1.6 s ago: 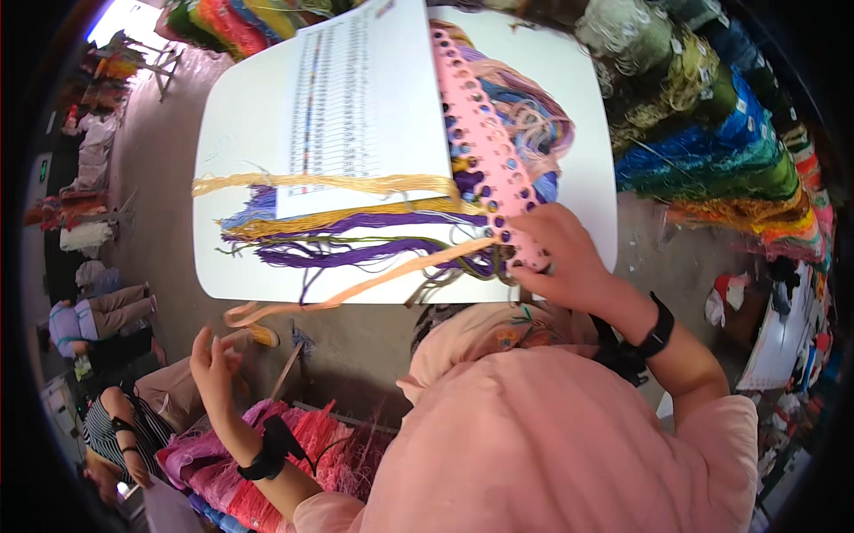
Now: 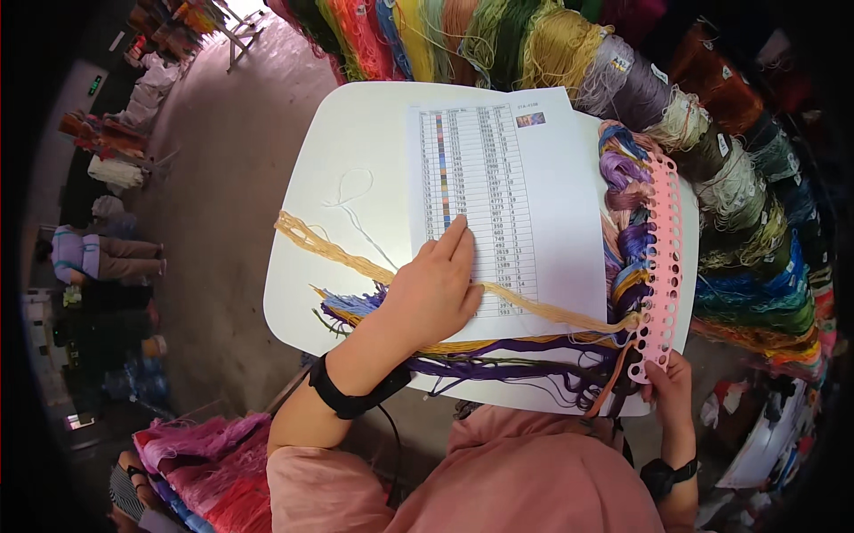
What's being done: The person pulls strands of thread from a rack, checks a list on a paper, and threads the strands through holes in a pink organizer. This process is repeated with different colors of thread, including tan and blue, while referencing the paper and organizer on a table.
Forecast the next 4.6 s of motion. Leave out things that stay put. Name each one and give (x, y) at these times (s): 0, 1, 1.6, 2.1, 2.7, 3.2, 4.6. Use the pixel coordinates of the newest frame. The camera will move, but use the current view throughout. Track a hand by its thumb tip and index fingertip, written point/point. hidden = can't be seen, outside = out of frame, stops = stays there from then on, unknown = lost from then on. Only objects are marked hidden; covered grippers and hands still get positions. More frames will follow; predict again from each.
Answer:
right hand: (650, 361)/(649, 367) (652, 377)/(661, 345) (824, 338)/(821, 335) unknown

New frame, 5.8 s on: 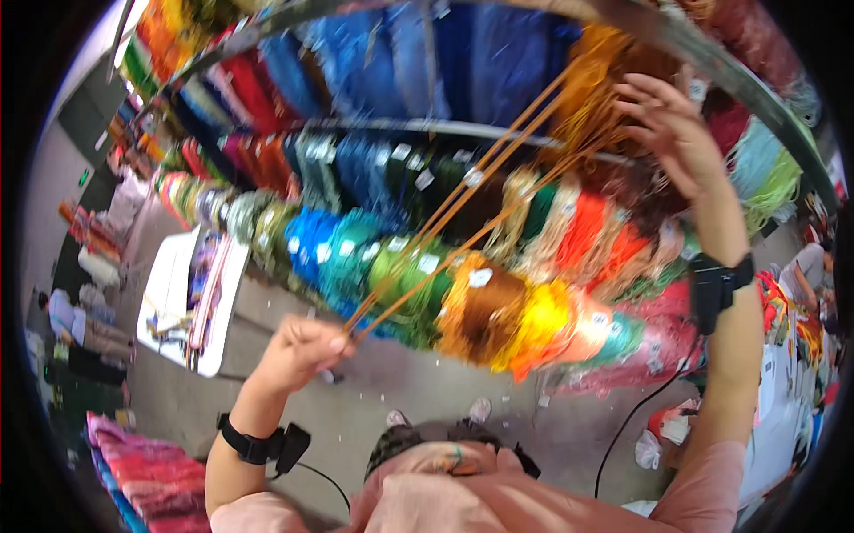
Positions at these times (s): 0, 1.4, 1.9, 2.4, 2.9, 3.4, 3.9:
tan thread strands: (454, 229) (96, 377) (139, 294) (153, 223) (237, 299) (238, 301) (233, 314)
left hand: (343, 354)/(350, 362) (107, 416)/(115, 414) (150, 365)/(156, 368) (170, 360)/(174, 357) (203, 348)/(210, 350) (203, 344)/(209, 343) (181, 337)/(185, 338)
right hand: (648, 103)/(629, 80) (83, 374)/(88, 380) unknown

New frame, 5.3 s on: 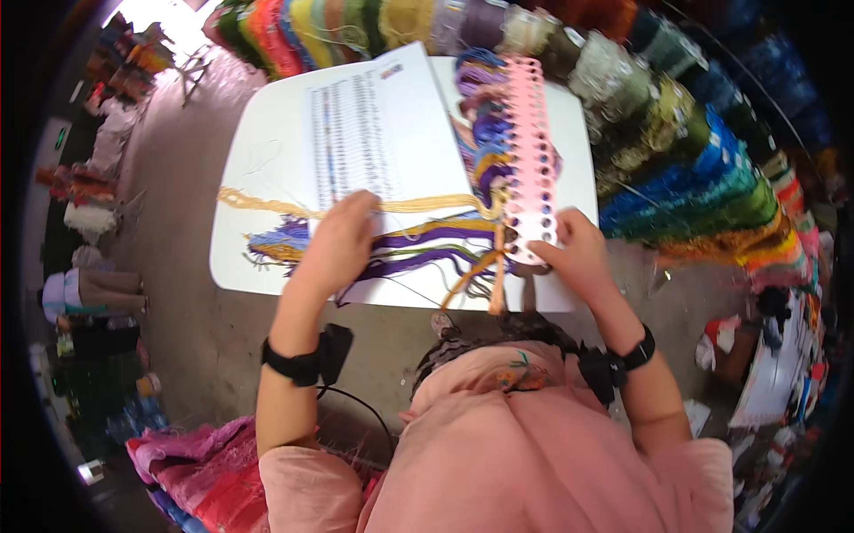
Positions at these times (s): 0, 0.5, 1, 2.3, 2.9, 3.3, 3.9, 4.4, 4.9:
pink thread organizer: (531, 160) hidden hidden (481, 157) (515, 133) stops
printed paper color list: (380, 140) (374, 153) (377, 153) (394, 142) (488, 79) stops
left hand: (365, 224)/(373, 195) (383, 233)/(385, 220) (415, 230)/(407, 207) (368, 215)/(365, 198) (546, 178)/(521, 163) (788, 186)/(786, 169) (804, 119)/(808, 116) (807, 136)/(813, 135) unknown

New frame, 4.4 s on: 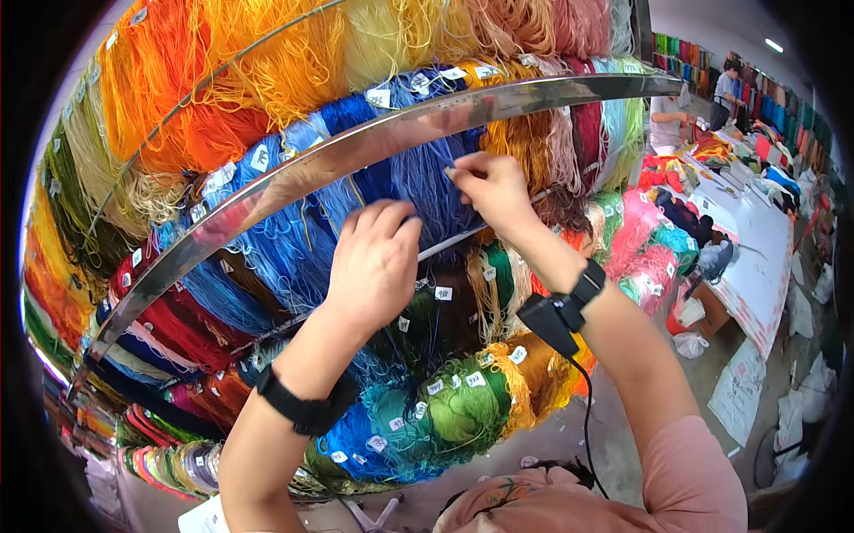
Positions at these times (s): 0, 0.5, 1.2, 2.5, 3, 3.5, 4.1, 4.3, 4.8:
blue thread strands: (451, 171) (460, 167) (463, 189) (482, 158) (481, 154) (487, 153) (400, 205) (355, 350) outside
left hand: (410, 249)/(415, 225) (430, 180)/(434, 174) (456, 175)/(464, 179) (431, 182)/(440, 186) (451, 177)/(456, 180) (427, 178)/(424, 185) (406, 244)/(416, 250) (360, 512)/(375, 515) outside
right hand: (451, 172)/(452, 174) (479, 175)/(467, 182) (480, 188)/(472, 201) (494, 182)/(491, 176) (485, 176)/(483, 179) (499, 174)/(491, 177) (441, 191)/(418, 179) (449, 188)/(428, 174) outside

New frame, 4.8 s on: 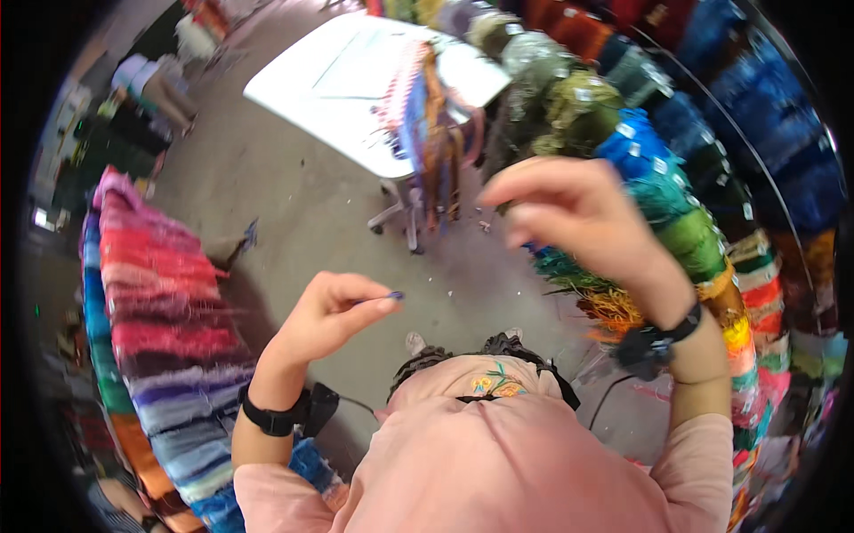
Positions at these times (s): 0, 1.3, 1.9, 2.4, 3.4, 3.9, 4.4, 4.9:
pink thread organizer: (399, 91) (399, 91) (399, 91) (411, 107) (417, 111) (415, 109) (414, 104) (409, 100)
blue thread strands: (398, 296) (256, 160) (488, 26) (490, 45) (486, 53) stops
left hand: (385, 305)/(387, 309) (253, 247)/(265, 247) (338, 125)/(351, 127) (386, 58)/(394, 58) (403, 49)/(410, 54) stops

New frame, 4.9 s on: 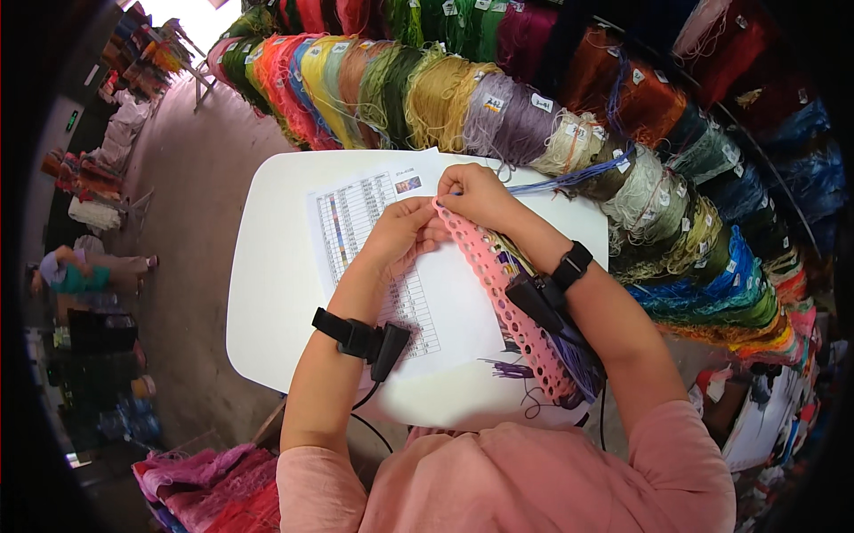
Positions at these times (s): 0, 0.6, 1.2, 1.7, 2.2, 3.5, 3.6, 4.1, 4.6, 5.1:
pink thread organizer: (499, 293) (496, 303) (494, 307) (493, 309) (494, 306) (503, 313) stops
blue thread strands: (560, 180) (540, 182) (535, 186) (538, 185) (531, 187) (327, 254) stops
left hand: (434, 204)/(445, 211) (375, 228)/(387, 231) (370, 221)/(371, 213) (380, 218)/(384, 225) (392, 251)/(411, 250) (379, 361)/(372, 334) (383, 357)/(373, 326) unknown
right hand: (443, 203)/(445, 199) (457, 219)/(454, 205) (453, 226)/(448, 216) (450, 226)/(446, 214) (456, 225)/(449, 210) (461, 266)/(450, 229) unknown

